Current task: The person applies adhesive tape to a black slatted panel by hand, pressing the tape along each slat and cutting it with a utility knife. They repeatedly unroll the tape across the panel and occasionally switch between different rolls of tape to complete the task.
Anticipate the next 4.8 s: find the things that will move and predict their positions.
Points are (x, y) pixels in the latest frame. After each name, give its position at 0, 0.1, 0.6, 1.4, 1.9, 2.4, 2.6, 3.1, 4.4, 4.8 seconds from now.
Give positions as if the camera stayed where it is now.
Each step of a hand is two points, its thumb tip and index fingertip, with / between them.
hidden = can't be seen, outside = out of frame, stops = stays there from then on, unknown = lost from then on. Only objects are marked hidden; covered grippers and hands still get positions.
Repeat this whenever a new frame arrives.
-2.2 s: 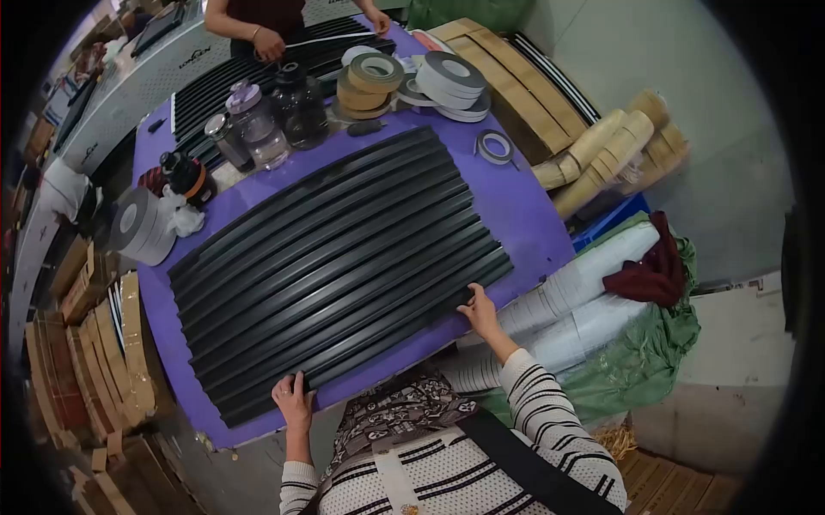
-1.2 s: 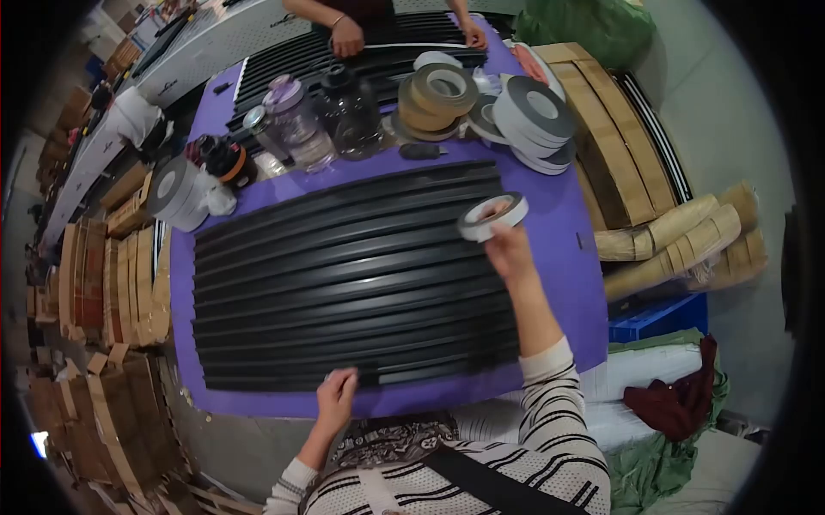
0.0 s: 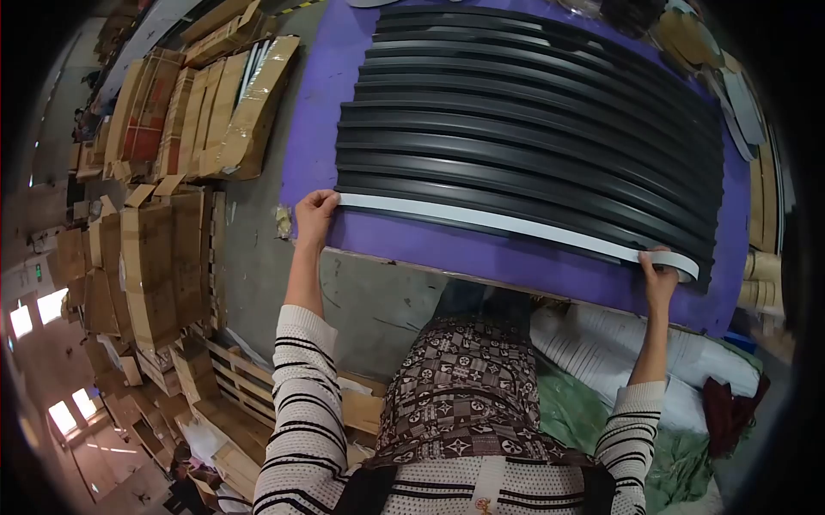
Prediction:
small white foam tape roll: (672, 265) (672, 267) (666, 271) (731, 306) (717, 289) (734, 284) stops
black utility knife: (674, 65) (674, 65) (674, 65) (674, 65) (674, 65) (674, 65) (668, 62) (718, 169) (724, 204) (723, 205)
left hand: (337, 196)/(337, 196) (336, 196)/(335, 196) (330, 193)/(327, 194) (616, 269)/(641, 261) (630, 274)/(647, 261) (679, 288)/(695, 279) (680, 292)/(691, 282) (666, 295)/(676, 289) (682, 287)/(699, 281) (691, 289)/(706, 283)
right hand: (642, 254)/(649, 253) (641, 256)/(649, 254) (631, 259)/(644, 258) (723, 287)/(723, 289) (704, 278)/(713, 282) (726, 156)/(724, 151) (678, 57)/(680, 55) (725, 174)/(733, 172) (734, 224)/(743, 219) (723, 269)/(725, 273)

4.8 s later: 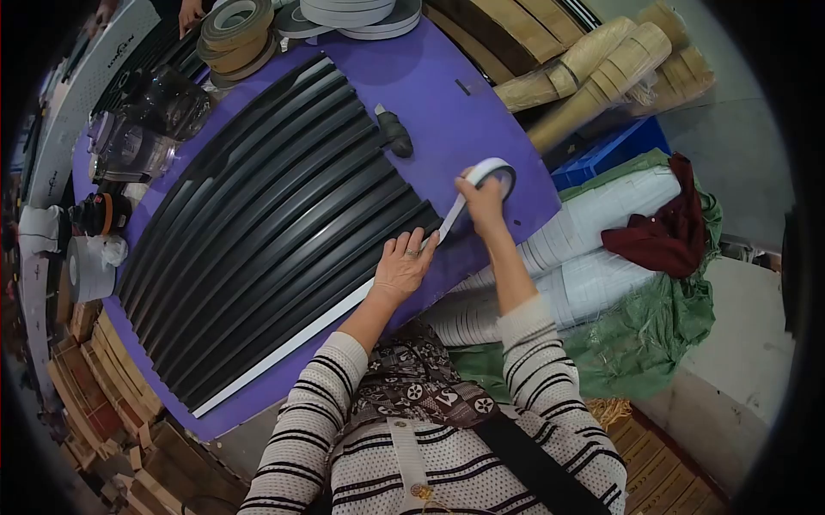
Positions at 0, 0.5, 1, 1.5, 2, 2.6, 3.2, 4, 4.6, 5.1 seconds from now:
small white foam tape roll: (490, 182) (586, 162) (405, 277) (276, 389) (255, 400) (332, 299) (328, 299) (474, 195) stops
black utility knife: (393, 133) (393, 133) (393, 133) (393, 133) (393, 133) (393, 133) (393, 133) (393, 133) (393, 133) (407, 110)
black slat: (329, 314) (320, 322) (319, 327) (318, 336) (338, 338) stops
left hand: (424, 256)/(435, 233) (423, 257)/(432, 231) (259, 386)/(238, 377) (268, 397)/(248, 378) (243, 400)/(248, 394) (186, 397)/(187, 396) (184, 397)/(186, 397) (302, 328)/(309, 302) (302, 323)/(302, 303) (378, 267)/(379, 240)
right hand: (452, 188)/(461, 187) (496, 169)/(498, 137) (393, 302)/(378, 283) (260, 394)/(260, 344) (245, 400)/(241, 352) (312, 308)/(320, 293) (304, 303)/(316, 293) (450, 195)/(453, 192) (453, 215)/(466, 199) (404, 115)/(410, 97)

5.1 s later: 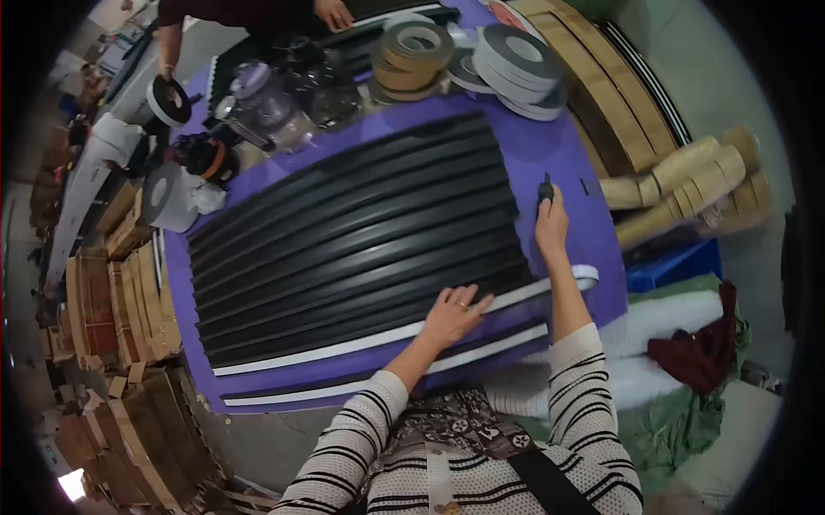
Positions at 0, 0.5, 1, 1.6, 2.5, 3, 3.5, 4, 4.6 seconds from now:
small white foam tape roll: (583, 277) (583, 277) (583, 277) (576, 284) (355, 310) (321, 325) (379, 332) (387, 320) (388, 331)
black utility knife: (545, 194) (546, 299) (547, 230) (524, 195) stops
black slat: (384, 337) (384, 337) (384, 337) (384, 337) (382, 352) (387, 356) stops
left hand: (479, 319)/(491, 297) (479, 315)/(493, 300) (478, 317)/(492, 301) (481, 318)/(493, 302) (343, 351)/(338, 351) (247, 359)/(249, 360) (210, 363)/(211, 363) (213, 355)/(214, 355) (226, 346)/(221, 344)
right hand: (543, 198)/(551, 184) (541, 305)/(549, 298) (542, 237)/(552, 214) (550, 286)/(571, 274) (348, 298)/(362, 255) (318, 314)/(344, 268) (362, 335)/(361, 300) (363, 318)/(376, 311) (364, 319)/(376, 302)

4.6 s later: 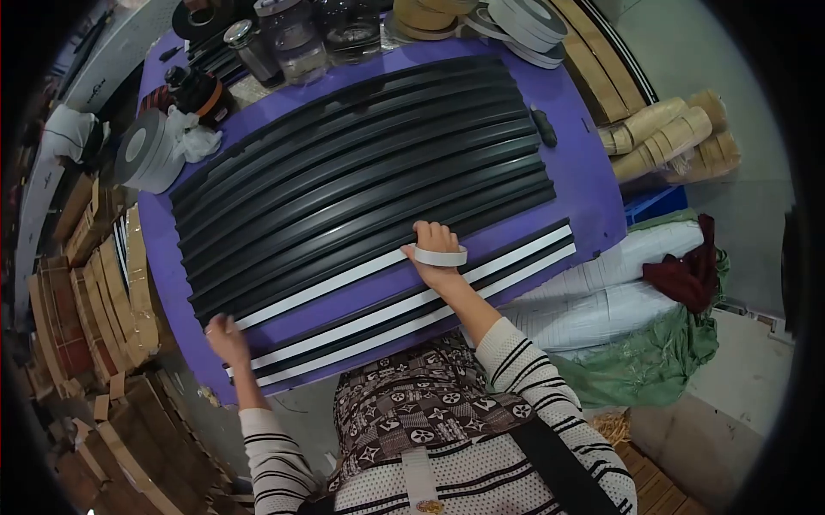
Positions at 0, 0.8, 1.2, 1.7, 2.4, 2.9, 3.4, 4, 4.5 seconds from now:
black utility knife: (544, 127) (556, 116) (438, 288) (436, 277) (590, 401) (550, 247) (559, 145) stops
left hand: (231, 317)/(224, 316) (406, 276)/(409, 261) (400, 276)/(406, 255) (397, 275)/(404, 254) (388, 261)/(405, 240) (401, 277)/(405, 255) (365, 277)/(360, 262) (378, 258)/(375, 249) (373, 258)/(375, 247)
right hand: (407, 250)/(420, 229) (551, 125)/(557, 117) (437, 300)/(445, 281) (436, 288)/(447, 282) (585, 395)/(593, 396) (547, 249)/(558, 239) (559, 141)/(568, 124) (528, 37)/(536, 22) (525, 24)/(535, 19)

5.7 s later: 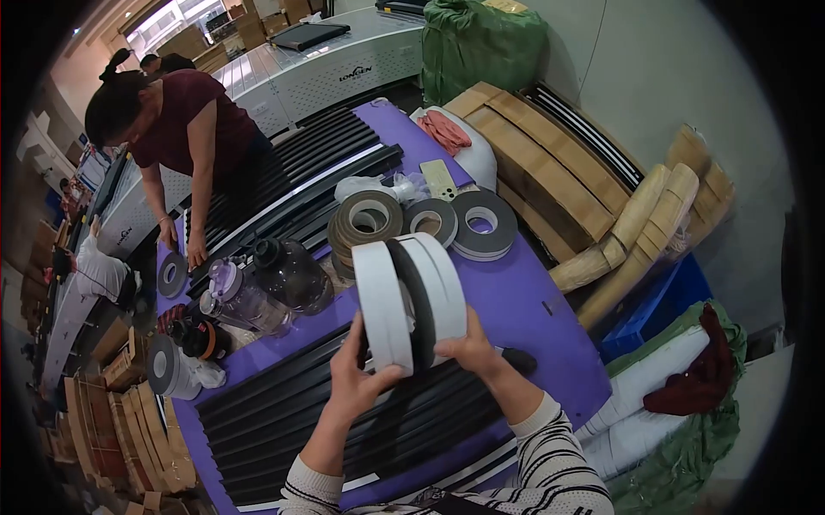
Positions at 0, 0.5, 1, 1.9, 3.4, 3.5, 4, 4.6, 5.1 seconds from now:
large gray and white tape roll: (374, 312) (339, 318) (364, 332) (279, 414) outside outside outside (549, 382) (541, 380)
large gray and white tape roll: (393, 308) (355, 317) (392, 330) (482, 210) stops
pair of gray and white tape rolls: (432, 294) (490, 212) (483, 224) stops
left hand: (405, 365)/(365, 307) (372, 360)/(333, 313) (405, 390)/(359, 334) (263, 440)/(276, 410) outside outside outside (378, 468)/(375, 469) (375, 468)/(372, 469)
right hand: (433, 351)/(430, 292) (458, 252)/(481, 211) (387, 373)/(376, 342) (406, 288)/(406, 268) outside/(314, 512) outside/(334, 513) outside/(458, 514) (503, 409)/(531, 384) (493, 410)/(520, 392)

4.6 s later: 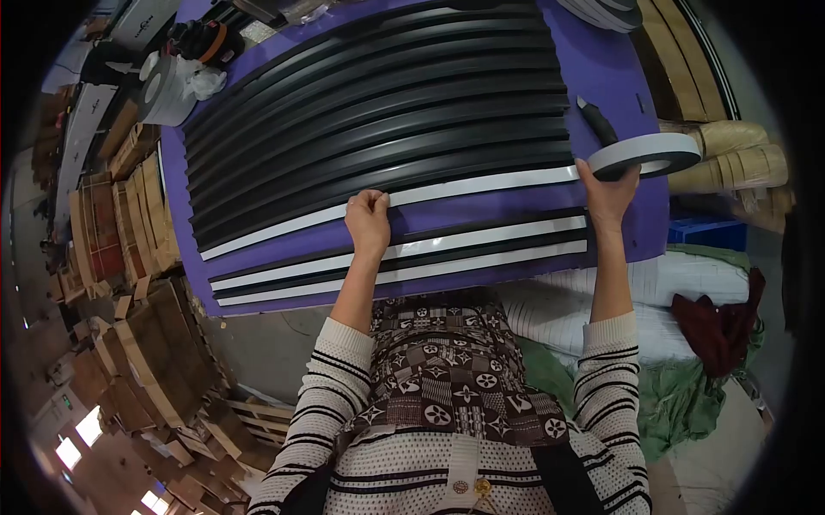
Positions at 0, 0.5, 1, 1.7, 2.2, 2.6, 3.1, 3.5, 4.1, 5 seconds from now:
black utility knife: (597, 121) (597, 121) (597, 121) (597, 121) (587, 116) (583, 182) (576, 179) (588, 50) (583, 62) hidden
black slat: (392, 200) (392, 200) (392, 200) (392, 200) (392, 200) (392, 200) (392, 200) (392, 200) (392, 200) (386, 227)
large gray and white tape roll: (643, 158) (626, 159) (617, 154) (693, 187) (667, 155) (667, 155) (667, 155) (667, 155) (669, 157) (479, 89)
left hand: (383, 196)/(379, 199) (380, 194)/(375, 196) (383, 194)/(372, 192) (552, 189)/(570, 167) (553, 184)/(572, 162) (553, 189)/(567, 168) (552, 188)/(566, 167) (553, 190)/(566, 168) (553, 188)/(571, 167) (332, 221)/(328, 214)
right hand: (578, 161)/(619, 151) (559, 166)/(598, 160) (557, 166)/(601, 151) (651, 160)/(676, 167) (588, 127)/(597, 104) (581, 190)/(590, 178) (578, 189)/(585, 179) (580, 67)/(596, 51) (636, 143)/(666, 145) (520, 106)/(502, 62)

